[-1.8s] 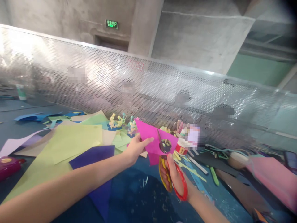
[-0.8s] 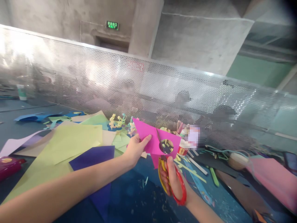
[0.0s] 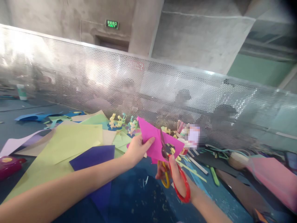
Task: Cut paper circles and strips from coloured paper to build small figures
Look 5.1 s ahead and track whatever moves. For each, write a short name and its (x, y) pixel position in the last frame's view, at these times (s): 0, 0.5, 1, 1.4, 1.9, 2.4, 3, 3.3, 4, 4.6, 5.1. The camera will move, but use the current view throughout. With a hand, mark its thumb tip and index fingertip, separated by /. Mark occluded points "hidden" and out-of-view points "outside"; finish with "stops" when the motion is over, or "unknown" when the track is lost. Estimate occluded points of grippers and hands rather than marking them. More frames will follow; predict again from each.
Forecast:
magenta paper sheet: (159, 142) (158, 142) (158, 142) (159, 141) (158, 140) (158, 138) (156, 139) (151, 139) (153, 142) (153, 141) (150, 142)
left hand: (155, 139)/(156, 141) (156, 139)/(157, 141) (157, 138)/(157, 139) (155, 137)/(156, 139) (154, 135)/(154, 137) (154, 133)/(154, 135) (153, 134)/(150, 139) (149, 133)/(141, 138) (159, 139)/(158, 144) (158, 139)/(157, 143) (156, 137)/(156, 141)
right hand: (165, 155)/(166, 172) (169, 156)/(166, 174) (169, 156)/(166, 175) (168, 155)/(169, 175) (169, 152)/(171, 173) (169, 153)/(172, 173) (172, 149)/(166, 174) (168, 152)/(164, 177) (173, 149)/(168, 170) (174, 151)/(169, 172) (171, 154)/(170, 174)

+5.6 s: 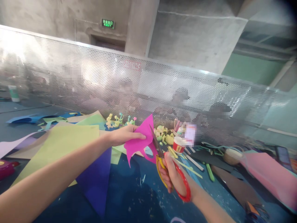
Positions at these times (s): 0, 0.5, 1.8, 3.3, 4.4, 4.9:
magenta paper sheet: (142, 141) (148, 134) (145, 135) (145, 133) (146, 128) (149, 132)
left hand: (147, 137)/(148, 141) (140, 119)/(147, 129) (152, 141)/(151, 155) (150, 138)/(149, 151) (147, 131)/(146, 136) (151, 135)/(150, 143)
right hand: (162, 152)/(166, 175) (169, 146)/(165, 171) unknown

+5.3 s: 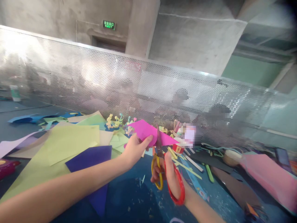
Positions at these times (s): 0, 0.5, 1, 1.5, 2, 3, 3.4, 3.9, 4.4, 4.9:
left hand: (153, 136)/(150, 146) (152, 135)/(150, 142) (152, 135)/(149, 143) (153, 134)/(149, 139) (150, 132)/(147, 137) (153, 139)/(149, 145) (154, 136)/(152, 141) stops
right hand: (156, 160)/(152, 157) (165, 152)/(164, 173) (165, 151)/(168, 172) (165, 152)/(168, 172) (163, 152)/(167, 171) (165, 149)/(161, 175) (169, 148)/(161, 170) (166, 149)/(161, 169) (168, 151)/(163, 170) (168, 151)/(165, 171)

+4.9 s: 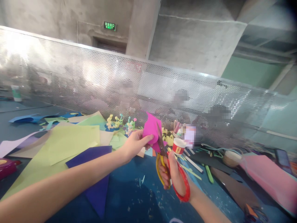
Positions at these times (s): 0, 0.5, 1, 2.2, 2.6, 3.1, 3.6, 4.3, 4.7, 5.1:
magenta paper sheet: (153, 133) (153, 133) (154, 133) (150, 133) (155, 136) (156, 136) (156, 137) (155, 137) (155, 138) (155, 140)
left hand: (154, 135)/(153, 141) (152, 135)/(149, 140) (152, 134)/(152, 137) (149, 134)/(148, 138) (154, 138)/(154, 142) (155, 138)/(155, 142) (156, 139)/(156, 142) (154, 136)/(154, 140) (152, 137)/(149, 141) (150, 136)/(145, 140)
right hand: (168, 151)/(165, 172) (165, 152)/(166, 174) (166, 152)/(166, 173) (168, 145)/(158, 174) (166, 147)/(159, 169) (166, 149)/(159, 170) (166, 151)/(161, 170) (168, 151)/(164, 172) (165, 152)/(165, 174) (162, 153)/(166, 175)

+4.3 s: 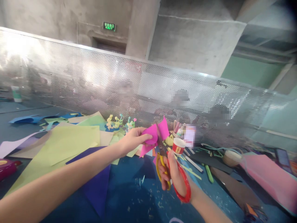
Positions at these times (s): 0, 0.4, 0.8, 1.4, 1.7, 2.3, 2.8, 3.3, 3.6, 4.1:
magenta paper sheet: (155, 137) (154, 138) (154, 140) (155, 139) (155, 139) (155, 139) (154, 140) (152, 143) (153, 145) (153, 146)
magenta paper circle: hidden hidden (147, 135) (148, 132) (149, 132) (148, 131) (147, 129) (146, 132) (147, 134) (148, 135)
left hand: (153, 136)/(154, 140) (152, 137)/(149, 141) (149, 136)/(145, 140) (150, 133)/(151, 136) (150, 131)/(152, 132) (150, 130)/(153, 130) (148, 128)/(151, 129) (148, 131)/(151, 133) (150, 134)/(152, 137) (149, 135)/(153, 138)

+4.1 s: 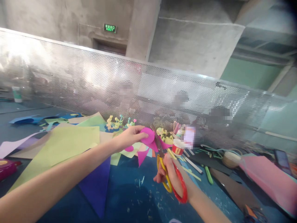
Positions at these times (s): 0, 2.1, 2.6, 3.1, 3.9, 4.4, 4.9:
red and yellow scissors: (165, 162) (177, 160) (179, 161) (181, 161) (181, 160) (180, 157) (162, 160)
magenta paper circle: (147, 136) (128, 147) (130, 151) stops
purple paper triangle: (95, 173) (95, 173) (95, 173) (95, 173) (151, 148) (157, 144) (134, 139)
left hand: (149, 136)/(152, 138) (127, 145)/(131, 143) (127, 151)/(134, 145) (126, 148)/(124, 145) (139, 140)/(140, 139) (149, 146)/(149, 144) (134, 144)/(134, 142)
right hand: (163, 153)/(164, 174) (176, 149)/(176, 166) (179, 150)/(177, 167) (184, 151)/(180, 169) (184, 150)/(179, 167) (167, 149)/(169, 144) (156, 158)/(155, 165)

